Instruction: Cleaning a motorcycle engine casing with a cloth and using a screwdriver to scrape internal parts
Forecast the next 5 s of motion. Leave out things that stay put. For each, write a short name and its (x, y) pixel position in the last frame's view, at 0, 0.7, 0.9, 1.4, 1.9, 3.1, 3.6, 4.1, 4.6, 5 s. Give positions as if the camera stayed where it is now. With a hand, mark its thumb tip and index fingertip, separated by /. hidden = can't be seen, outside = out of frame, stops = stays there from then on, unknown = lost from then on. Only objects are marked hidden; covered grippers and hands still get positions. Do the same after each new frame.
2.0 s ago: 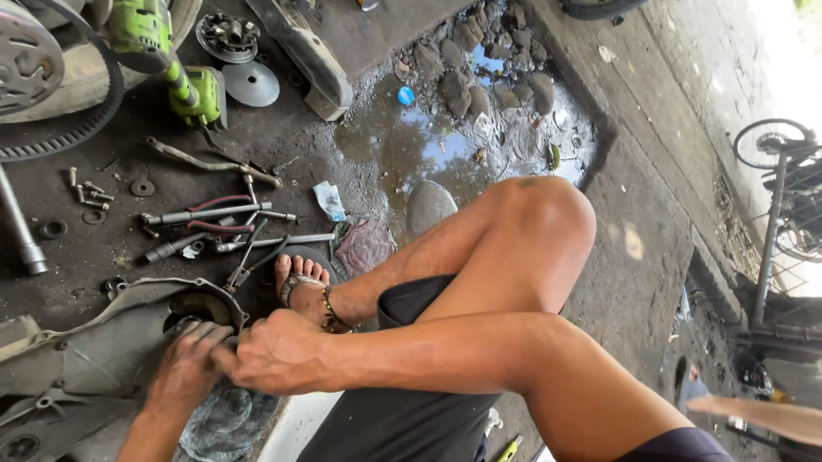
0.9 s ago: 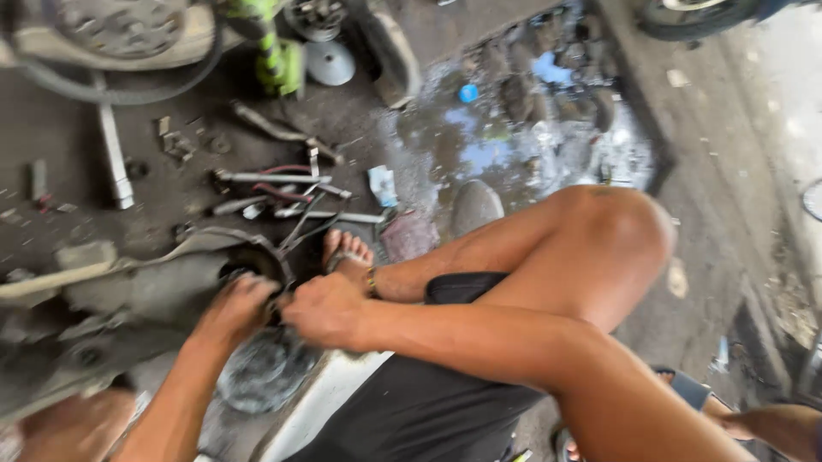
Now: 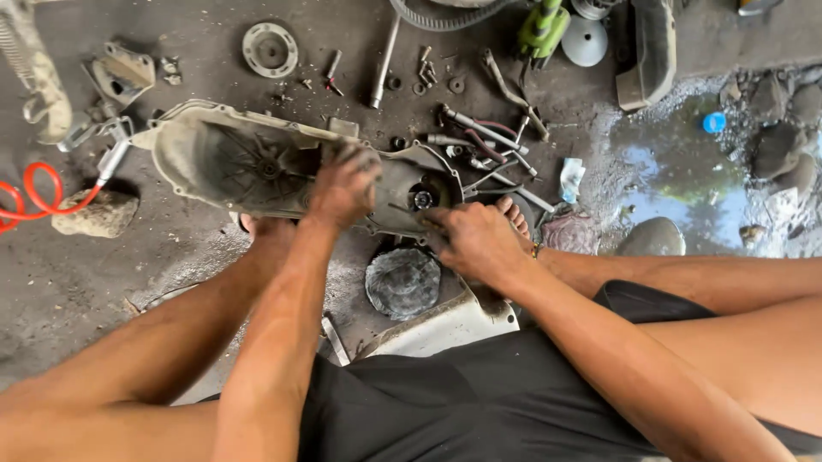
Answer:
yellow-handled screwdriver: (424, 221) (399, 227) hidden hidden hidden hidden hidden hidden hidden hidden
left hand: (374, 181)/(380, 176) (373, 220)/(372, 212) (376, 222)/(373, 211) (381, 222)/(375, 212) (380, 221)/(375, 215) (348, 251)/(370, 220) (370, 241)/(371, 220) stops
right hand: (433, 241)/(429, 223) (415, 252)/(406, 235) (406, 248)/(401, 242) (399, 239)/(403, 242) (402, 231)/(390, 222) (390, 236)/(400, 235) (393, 244)/(412, 263) (386, 252)/(405, 260) (382, 239)/(367, 227) (396, 248)/(388, 242)

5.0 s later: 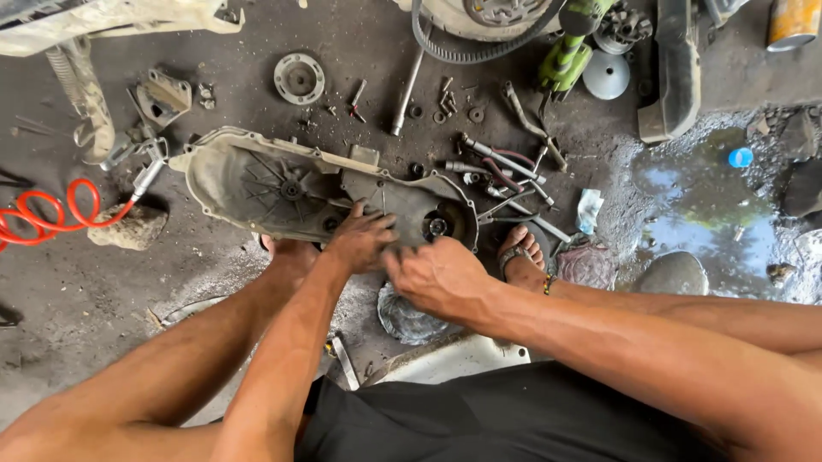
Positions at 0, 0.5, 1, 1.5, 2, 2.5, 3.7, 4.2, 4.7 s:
grey metal engine casing cover: (324, 195) (327, 194) (324, 188) (326, 193) (323, 192) (333, 199) (333, 198) (342, 187) (343, 188)
yellow-handled screwdriver: hidden hidden hidden (398, 250) (397, 241) (509, 187) hidden (565, 136) (565, 136)
bent metal kick-start lever: (533, 127) (533, 127) (533, 127) (533, 127) (533, 127) (533, 127) (533, 122) (557, 100) (563, 103)
left hand: (388, 258)/(391, 241) (392, 257)/(395, 239) (389, 248)/(391, 242) (389, 254)/(395, 240) (392, 254)/(395, 240) (404, 251)/(392, 216) (341, 245)/(360, 201) (358, 229)/(362, 185) (380, 203)/(363, 193)
right hand: (411, 274)/(403, 268) (426, 266)/(438, 279) (411, 267)/(417, 267) (405, 277)/(419, 286) (401, 278)/(410, 277) (509, 182)/(512, 166) (548, 146)/(565, 145) (566, 120)/(579, 114) (588, 130)/(596, 104)

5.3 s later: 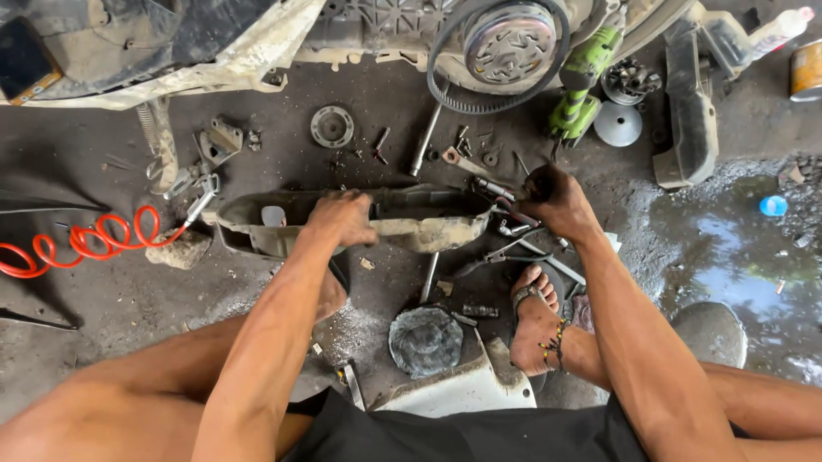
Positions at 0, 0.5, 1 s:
grey metal engine casing cover: (347, 221) (364, 207) (356, 211)
bent metal kick-start lever: (493, 177) (498, 161) (429, 170)
left hand: (378, 239)/(366, 215) (382, 242)/(377, 196) (446, 196)/(426, 180)
right hand: (517, 207)/(526, 186) (519, 192)/(536, 174) (443, 218)/(451, 198)

